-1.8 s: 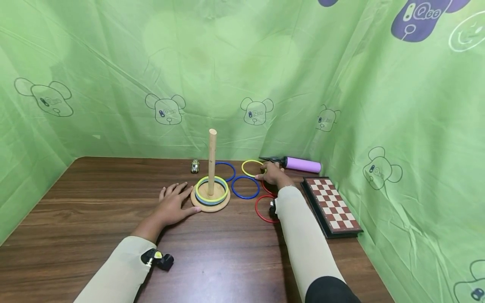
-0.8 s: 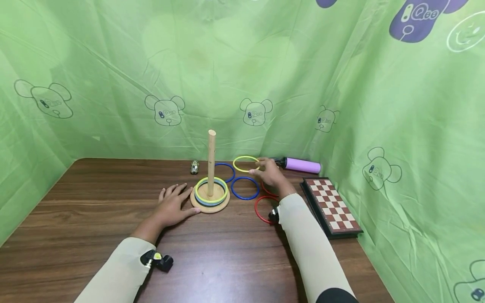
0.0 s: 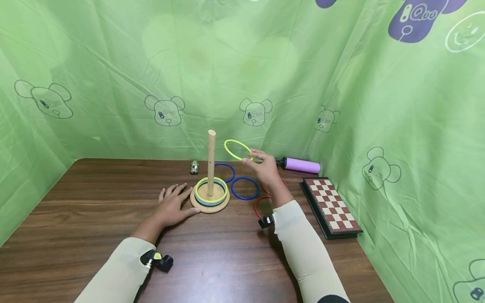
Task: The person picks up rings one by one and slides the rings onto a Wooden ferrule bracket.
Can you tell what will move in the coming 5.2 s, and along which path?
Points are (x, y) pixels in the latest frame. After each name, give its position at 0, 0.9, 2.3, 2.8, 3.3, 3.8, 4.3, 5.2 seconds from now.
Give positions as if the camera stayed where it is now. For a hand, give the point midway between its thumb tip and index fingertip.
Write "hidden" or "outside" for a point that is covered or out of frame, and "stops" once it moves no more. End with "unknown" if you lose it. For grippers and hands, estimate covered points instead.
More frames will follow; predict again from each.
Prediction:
yellow plastic ring: (238, 150) (235, 135) (212, 170) (212, 179) (213, 182) (212, 187) stops
right hand: (244, 157) (240, 145) (219, 178) (219, 187) (220, 190) (218, 193) stops

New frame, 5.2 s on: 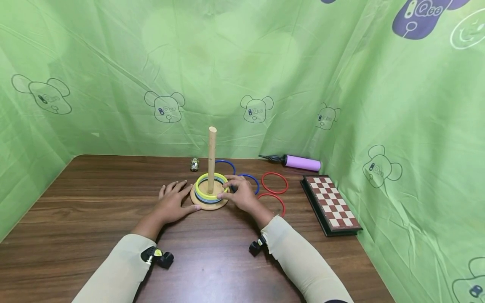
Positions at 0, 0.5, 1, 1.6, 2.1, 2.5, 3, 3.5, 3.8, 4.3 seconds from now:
right hand: (218, 193) (218, 193) (218, 192) (221, 187) (231, 183) (238, 184) (243, 186) (243, 189) stops

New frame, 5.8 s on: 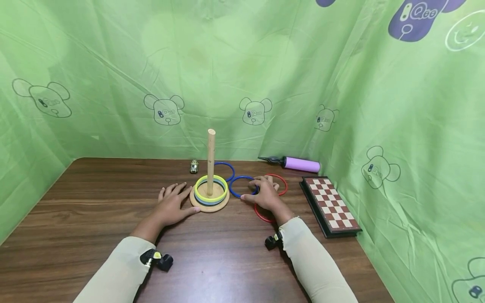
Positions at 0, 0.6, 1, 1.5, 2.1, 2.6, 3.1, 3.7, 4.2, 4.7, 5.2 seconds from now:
blue plastic ring: (243, 187) (245, 180) (245, 178) (244, 175) (243, 169) (241, 162) (241, 150) (240, 138) (234, 131) (222, 136) (217, 151)
right hand: (244, 191) (245, 186) (245, 184) (245, 182) (244, 176) (243, 170) (243, 159) (242, 147) (237, 141) (227, 146) (221, 161)

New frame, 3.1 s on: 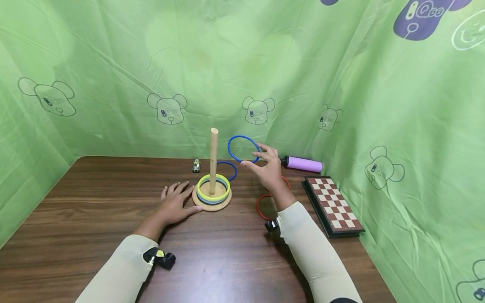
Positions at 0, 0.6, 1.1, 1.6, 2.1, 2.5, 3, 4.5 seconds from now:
blue plastic ring: (243, 149) (243, 137) (237, 130) (225, 136) (219, 150) (218, 161) (215, 172) (214, 184)
right hand: (246, 158) (245, 147) (240, 140) (229, 145) (223, 160) (222, 169) (218, 178) (218, 190)

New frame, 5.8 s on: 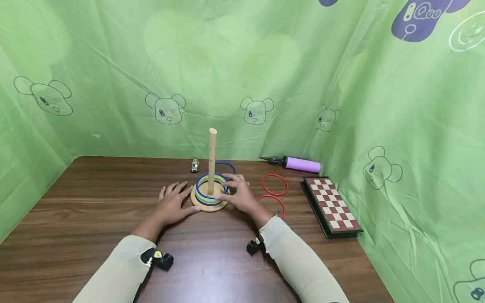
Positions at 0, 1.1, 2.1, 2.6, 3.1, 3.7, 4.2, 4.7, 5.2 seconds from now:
right hand: (216, 192) (220, 182) (230, 170) (228, 172) (227, 174) (225, 175) (225, 175) (228, 173) (233, 169)

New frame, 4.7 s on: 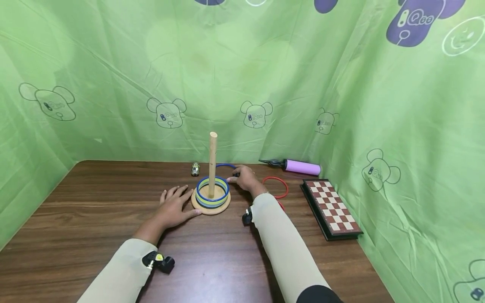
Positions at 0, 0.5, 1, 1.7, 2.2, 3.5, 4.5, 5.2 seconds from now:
blue plastic ring: (225, 173) (229, 168) (232, 163) (232, 156) (234, 151) (229, 134) (219, 151) (217, 166)
right hand: (228, 176) (233, 172) (236, 169) (236, 164) (239, 159) (236, 146) (227, 163) (224, 176)

